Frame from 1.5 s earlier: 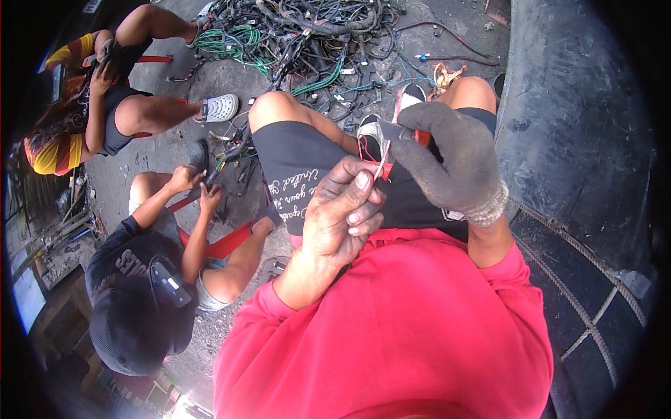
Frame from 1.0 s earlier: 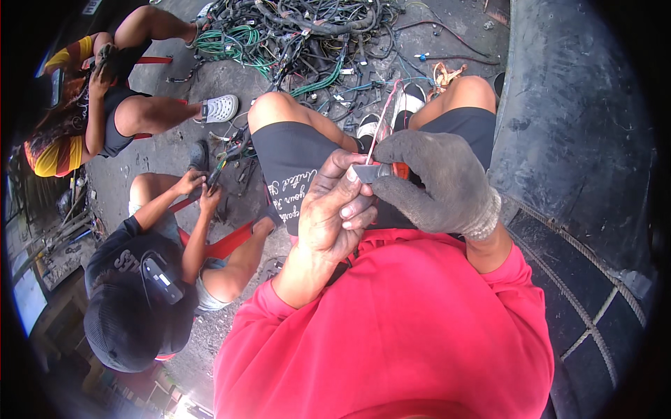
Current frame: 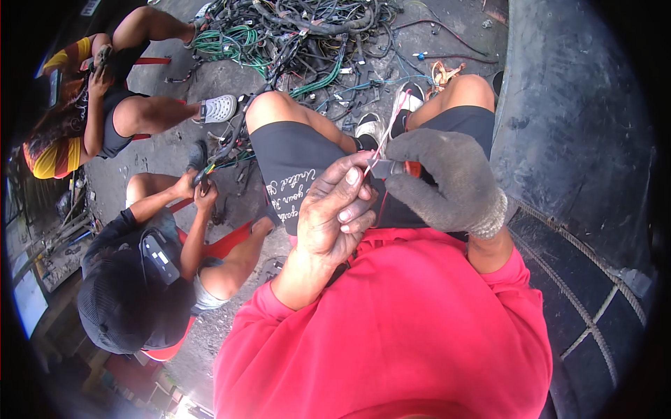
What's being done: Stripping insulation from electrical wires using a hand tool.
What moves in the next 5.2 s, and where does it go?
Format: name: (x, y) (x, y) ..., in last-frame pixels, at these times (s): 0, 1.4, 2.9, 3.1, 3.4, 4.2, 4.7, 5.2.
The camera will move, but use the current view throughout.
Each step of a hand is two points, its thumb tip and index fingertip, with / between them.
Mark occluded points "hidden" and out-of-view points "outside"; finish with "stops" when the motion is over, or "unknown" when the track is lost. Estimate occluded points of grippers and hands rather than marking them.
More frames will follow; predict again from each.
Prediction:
orange-handled cutter with blade: (409, 168) (410, 166) (405, 162) (402, 166) (401, 166) (414, 164) (405, 163) (421, 151)
right hand: (398, 176)/(400, 156) (399, 174)/(400, 153) (393, 169)/(398, 151) (387, 175)/(386, 151) (383, 174)/(384, 151) (403, 169)/(413, 157) (390, 173)/(393, 156) (409, 158)/(409, 140)

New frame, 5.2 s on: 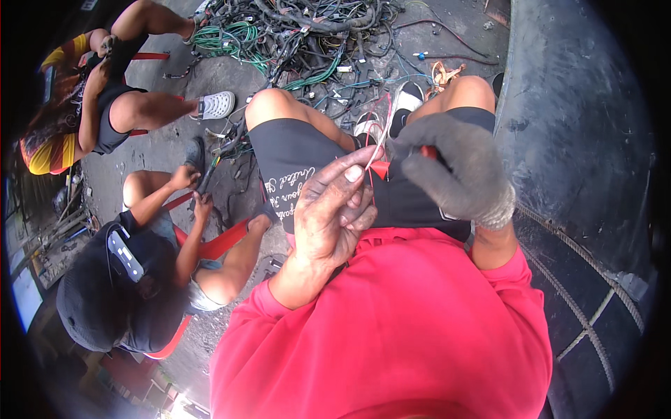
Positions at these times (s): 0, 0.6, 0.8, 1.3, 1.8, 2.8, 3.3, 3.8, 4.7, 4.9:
thin red-pink electrical wire: (371, 160) (376, 154) (373, 150) (367, 165) (367, 155) (367, 147) (366, 148) (364, 149) (339, 143) (347, 143)
orange-handled cutter with blade: (424, 152) (402, 163) (402, 158) (431, 131) (423, 138) (444, 90) (420, 107) (416, 111) (396, 147) (381, 163)
left hand: (351, 172)/(371, 149) (352, 177)/(367, 153) (349, 177)/(365, 155) (342, 178)/(367, 156) (348, 168)/(364, 155) (352, 158)/(357, 153) (351, 158)/(364, 163) (353, 161)/(367, 167) (330, 153)/(339, 135) (337, 159)/(345, 138)
right hand: (412, 159)/(412, 141) (388, 178)/(395, 152) (387, 173)/(394, 147) (418, 133)/(423, 118) (385, 144)/(389, 112) (389, 87)/(418, 67) (379, 115)/(392, 93) (377, 122)/(380, 99) (390, 162)/(392, 121) (373, 180)/(372, 142)

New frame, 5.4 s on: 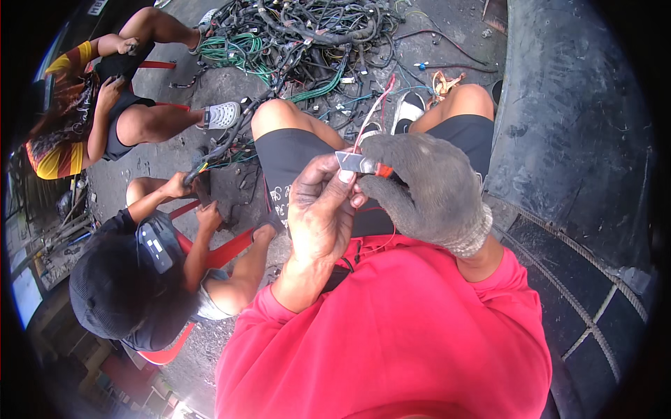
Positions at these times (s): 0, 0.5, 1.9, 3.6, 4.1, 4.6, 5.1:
thin red-pink electrical wire: (354, 150) (358, 163) (353, 161) (362, 170) (362, 159) stops
orange-handled cutter with blade: (382, 169) (444, 129) (440, 126) (437, 111) (387, 177) (407, 164) (386, 177)
left hand: (344, 174)/(344, 154) (348, 181)/(355, 161) (339, 174)/(350, 156) (344, 191)/(355, 167) (343, 173)/(356, 152) stops
right hand: (374, 183)/(375, 150) (433, 139)/(439, 108) (449, 120)/(448, 103) (425, 119)/(429, 98) (389, 189)/(384, 160) (397, 181)/(398, 150) (387, 187)/(382, 160)

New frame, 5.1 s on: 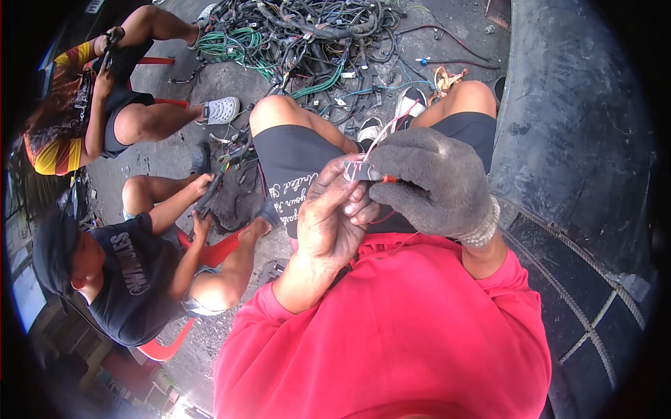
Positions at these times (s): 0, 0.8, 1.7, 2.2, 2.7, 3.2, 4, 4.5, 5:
thin red-pink electrical wire: (363, 160) (360, 172) (360, 156) (360, 160) (366, 158) (361, 152) (358, 154) (384, 166) (390, 174)
orange-handled cutter with blade: (386, 177) (466, 88) (387, 165) (441, 131) (396, 173) (390, 165) (411, 126) (435, 135) (382, 96)
left hand: (344, 176)/(355, 155) (343, 181)/(360, 163) (342, 167)/(353, 149) (346, 168)/(361, 153) (352, 173)/(364, 152) (348, 172)/(355, 152) (348, 166)/(361, 152) (371, 173)/(386, 166) (382, 183)/(392, 183)
right hand: (387, 186)/(382, 160) (445, 110)/(452, 89) (384, 177)/(383, 151) (434, 142)/(439, 119) (395, 183)/(394, 159) (388, 176)/(384, 149) (398, 145)/(393, 121) (415, 104)/(413, 83) (364, 108)/(371, 86)

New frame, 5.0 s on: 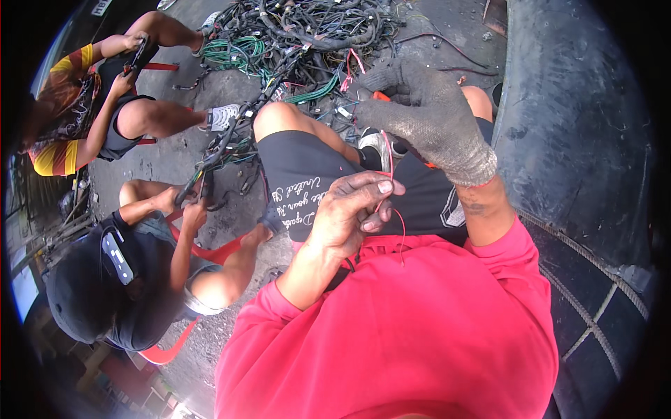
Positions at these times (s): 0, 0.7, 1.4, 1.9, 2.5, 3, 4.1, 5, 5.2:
thin red-pink electrical wire: (391, 176) (358, 159) (372, 165) (364, 165) (360, 165) (360, 164) (359, 169) (364, 166) (372, 175)
orange-handled cutter with blade: (384, 102) (399, 136) (401, 136) (395, 156) (409, 143) (409, 137) (390, 160) (390, 157) (443, 110)
left hand: (384, 185)/(394, 185) (350, 158)/(355, 144) (363, 167)/(369, 155) (355, 164)/(363, 152) (352, 165)/(361, 147) (352, 164)/(361, 147) (352, 164)/(359, 149) (354, 169)/(361, 157) (357, 180)/(366, 163)
right hand: (367, 113)/(373, 92) (387, 149)/(387, 134) (391, 152)/(389, 134) (387, 167)/(386, 147) (406, 156)/(398, 119) (405, 152)/(399, 125) (392, 171)/(386, 146) (393, 164)/(393, 142) (438, 123)/(441, 103)

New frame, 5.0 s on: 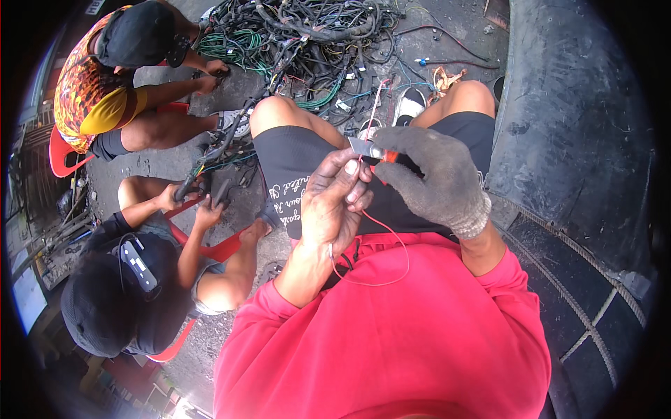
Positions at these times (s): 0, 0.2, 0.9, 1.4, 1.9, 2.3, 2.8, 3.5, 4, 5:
thin red-pink electrical wire: (360, 163) (368, 173) (358, 172) (358, 169) (359, 164) (358, 171) (357, 171) (373, 183) (371, 171) (354, 170)
orange-handled cutter with blade: (387, 155) (443, 106) (384, 164) (387, 160) (403, 161) (386, 164) (384, 161) (409, 139) (390, 113) (378, 161)
left hand: (350, 167)/(357, 154) (352, 178)/(362, 160) (347, 172)/(355, 150) (346, 171)/(353, 154) (347, 168)/(355, 155) (348, 171)/(352, 157) (347, 171)/(353, 157) (365, 172)/(376, 164) (368, 162)/(372, 157) (349, 162)/(349, 151)
right hand: (390, 162)/(390, 140) (437, 119)/(440, 98) (382, 180)/(382, 150) (389, 166)/(389, 140) (406, 170)/(407, 142) (385, 180)/(385, 150) (383, 175)/(384, 144) (409, 154)/(411, 124) (388, 126)/(390, 106) (382, 168)/(374, 144)

